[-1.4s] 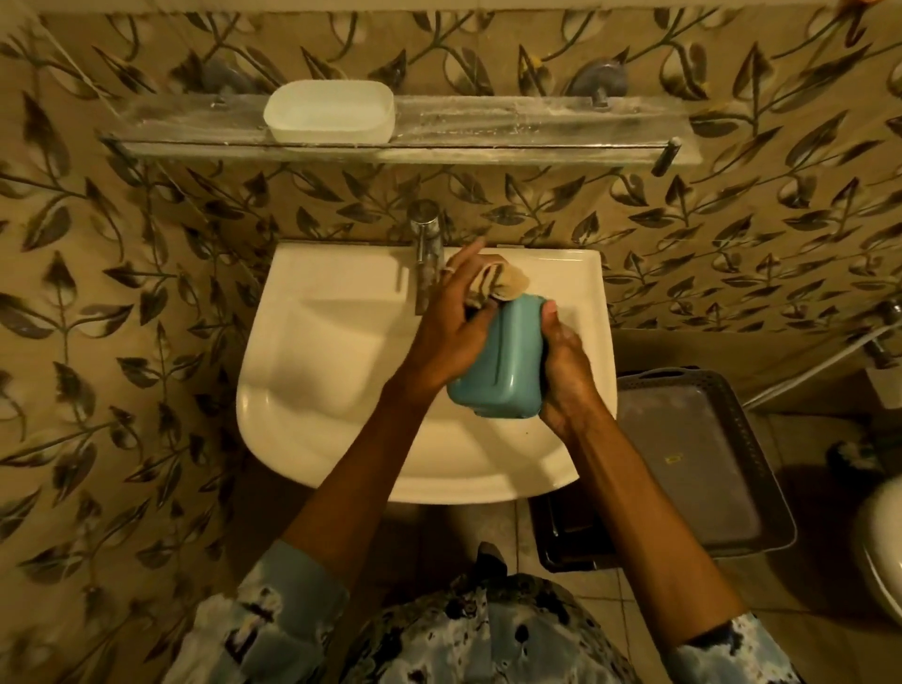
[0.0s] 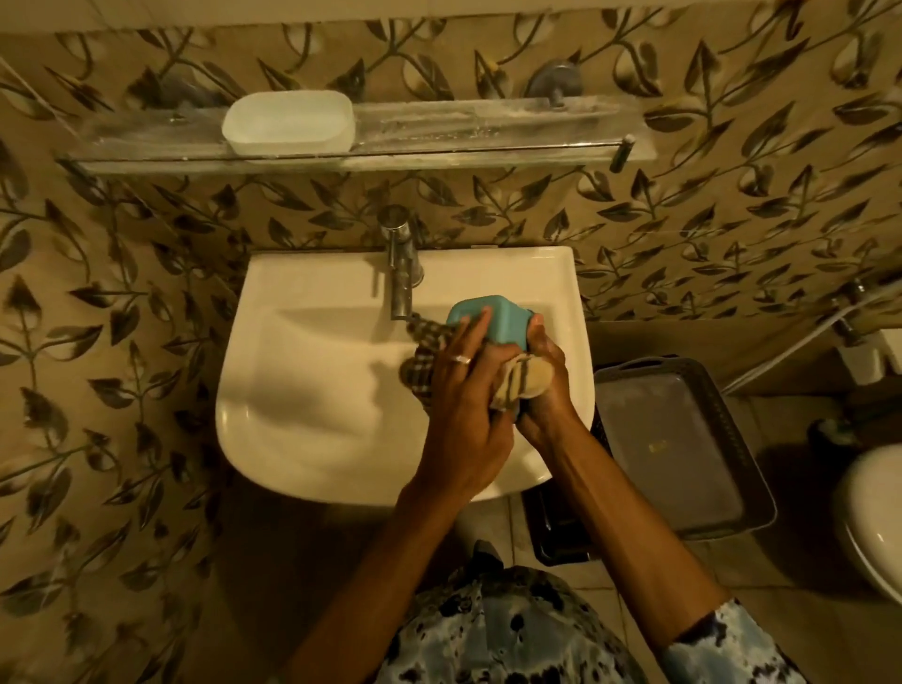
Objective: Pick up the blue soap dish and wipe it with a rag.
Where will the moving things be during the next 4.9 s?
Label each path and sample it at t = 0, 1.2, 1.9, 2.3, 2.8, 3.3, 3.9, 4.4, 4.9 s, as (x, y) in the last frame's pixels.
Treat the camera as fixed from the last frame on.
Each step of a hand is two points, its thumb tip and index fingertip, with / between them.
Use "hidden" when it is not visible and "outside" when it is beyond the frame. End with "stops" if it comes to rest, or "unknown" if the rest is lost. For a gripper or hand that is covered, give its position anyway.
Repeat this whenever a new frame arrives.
blue plastic soap dish: (490, 327) (493, 387) (531, 373) (526, 377) (530, 378) (554, 375) (558, 389) (543, 376) (532, 324)
checked rag: (472, 368) (467, 472) (543, 341) (518, 373) (499, 350) (555, 371) (516, 415) (519, 435) (525, 366)
left hand: (512, 387)/(521, 339) (456, 383)/(487, 392) (514, 362)/(518, 318) (519, 372)/(527, 341) (528, 358)/(530, 344) (551, 363)/(560, 349) (536, 359)/(548, 360) (543, 362)/(546, 364) (547, 347)/(539, 310)
right hand: (532, 321)/(490, 323) (533, 311)/(482, 302) (561, 309)/(504, 321) (536, 335)/(489, 341) (552, 346)/(506, 341) (576, 340)/(522, 333) (560, 353)/(536, 314) (552, 339)/(536, 311) (559, 309)/(517, 312)

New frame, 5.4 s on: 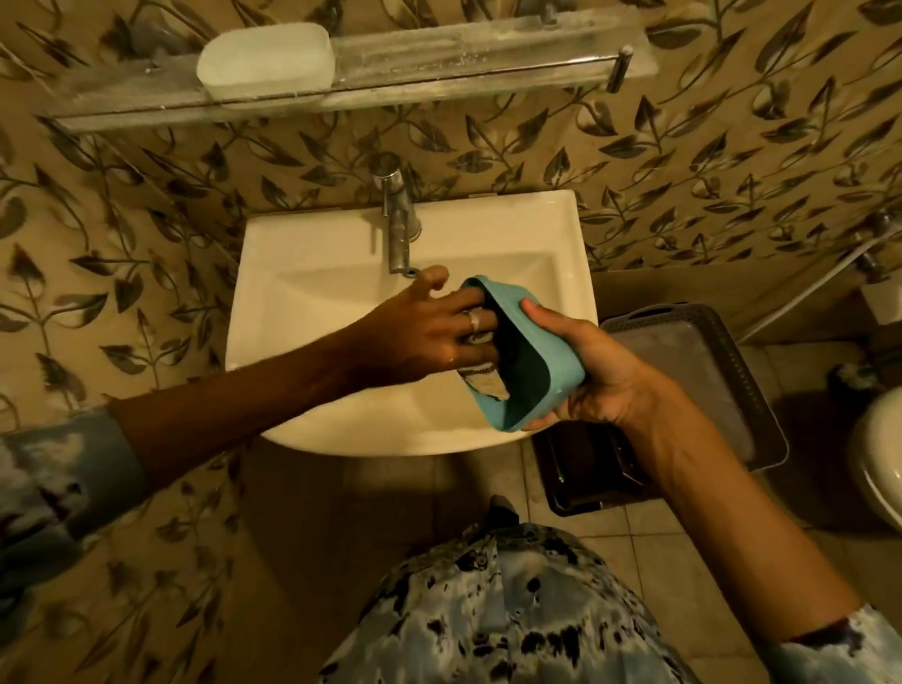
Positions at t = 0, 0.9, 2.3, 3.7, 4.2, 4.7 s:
blue plastic soap dish: (523, 354) (520, 330) (521, 336) (532, 272) (535, 285) (532, 304)
checked rag: (486, 375) (469, 327) (494, 343) (501, 247) (536, 302) (532, 332)
left hand: (461, 329)/(487, 345) (477, 270)/(522, 281) (475, 344)/(493, 322) (497, 223)/(517, 238) (532, 310)/(531, 304) (523, 347)/(521, 327)
right hand: (521, 313)/(494, 349) (511, 331)/(534, 272) (528, 302)/(501, 336) (547, 254)/(522, 250) (553, 259)/(512, 271) (556, 279)/(520, 291)

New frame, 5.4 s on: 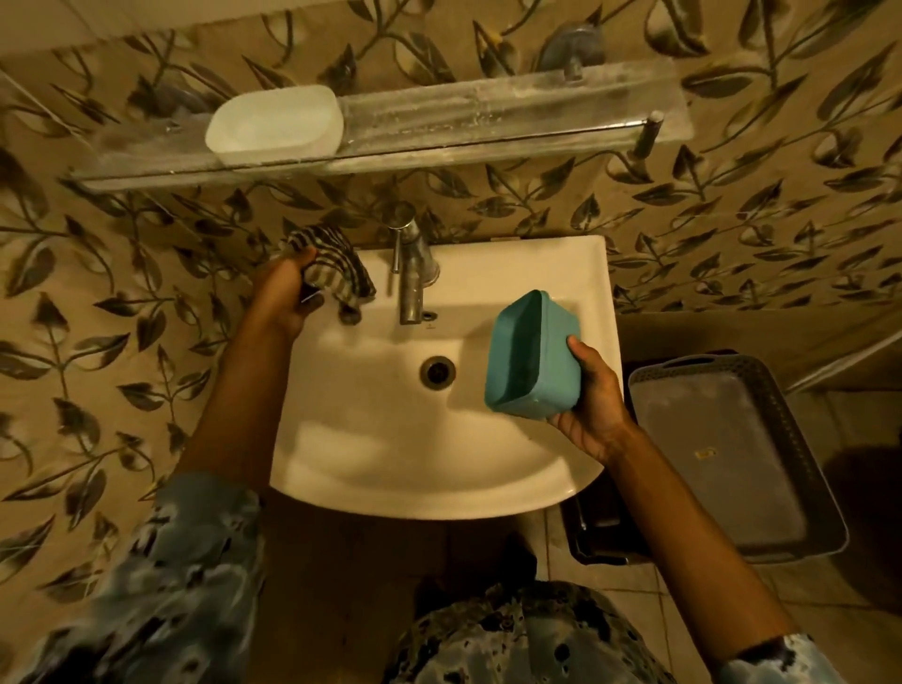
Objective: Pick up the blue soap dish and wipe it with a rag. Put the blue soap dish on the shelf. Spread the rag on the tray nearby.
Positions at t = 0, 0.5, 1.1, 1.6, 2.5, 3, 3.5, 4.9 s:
blue plastic soap dish: (533, 355) (522, 356) (467, 284) (415, 77) (423, 88) stops
checked rag: (335, 269) (349, 276) (349, 276) (349, 276) (349, 276) (349, 276) (349, 276) (336, 389)
left hand: (312, 250)/(319, 251) (337, 286)/(330, 290) (415, 327)/(381, 273) (332, 123)/(284, 56) (361, 118)/(322, 53) (359, 126)/(305, 62) (358, 322)/(334, 301) (335, 393)/(353, 324)
right hand: (564, 336)/(529, 334) (548, 354)/(531, 329) (464, 323)/(510, 263) (429, 112)/(461, 31) (441, 114)/(463, 54) (437, 119)/(467, 58) (458, 343)/(471, 315) (382, 327)/(356, 321)

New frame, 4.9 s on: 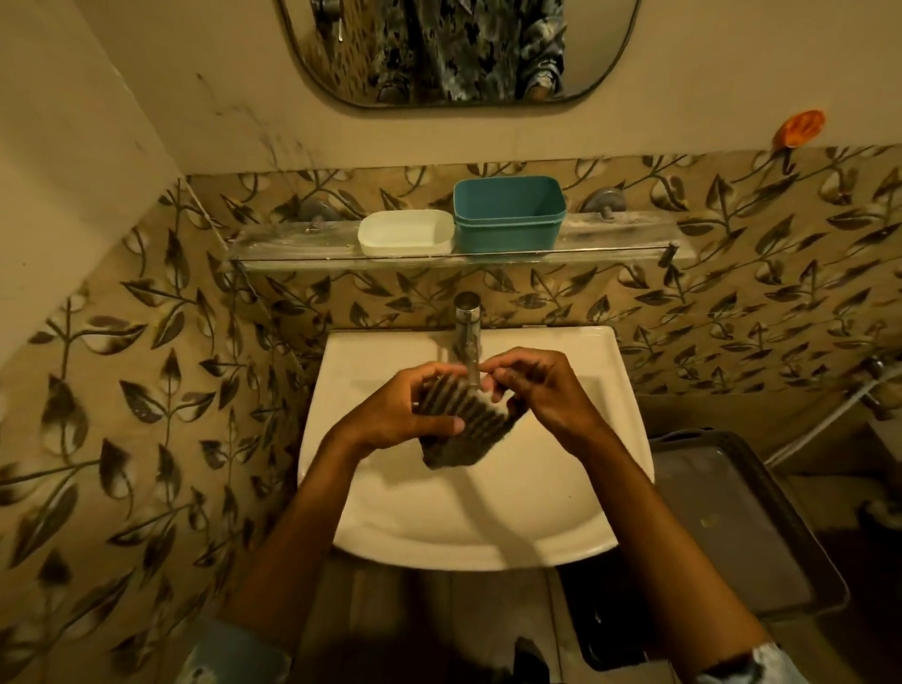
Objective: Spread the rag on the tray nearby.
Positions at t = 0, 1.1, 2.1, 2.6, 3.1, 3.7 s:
checked rag: (467, 419) (504, 466) (716, 403) (819, 447) (752, 437) (724, 508)
left hand: (462, 424)/(468, 372) (491, 470)/(490, 457) (683, 342)/(694, 337) (762, 420)/(755, 414) (714, 412)/(700, 405) (708, 568)/(712, 572)
right hand: (498, 373)/(479, 367) (550, 460)/(534, 440) (794, 397)/(823, 386) (874, 454)/(894, 460) (791, 429)/(792, 429) (783, 562)/(775, 566)

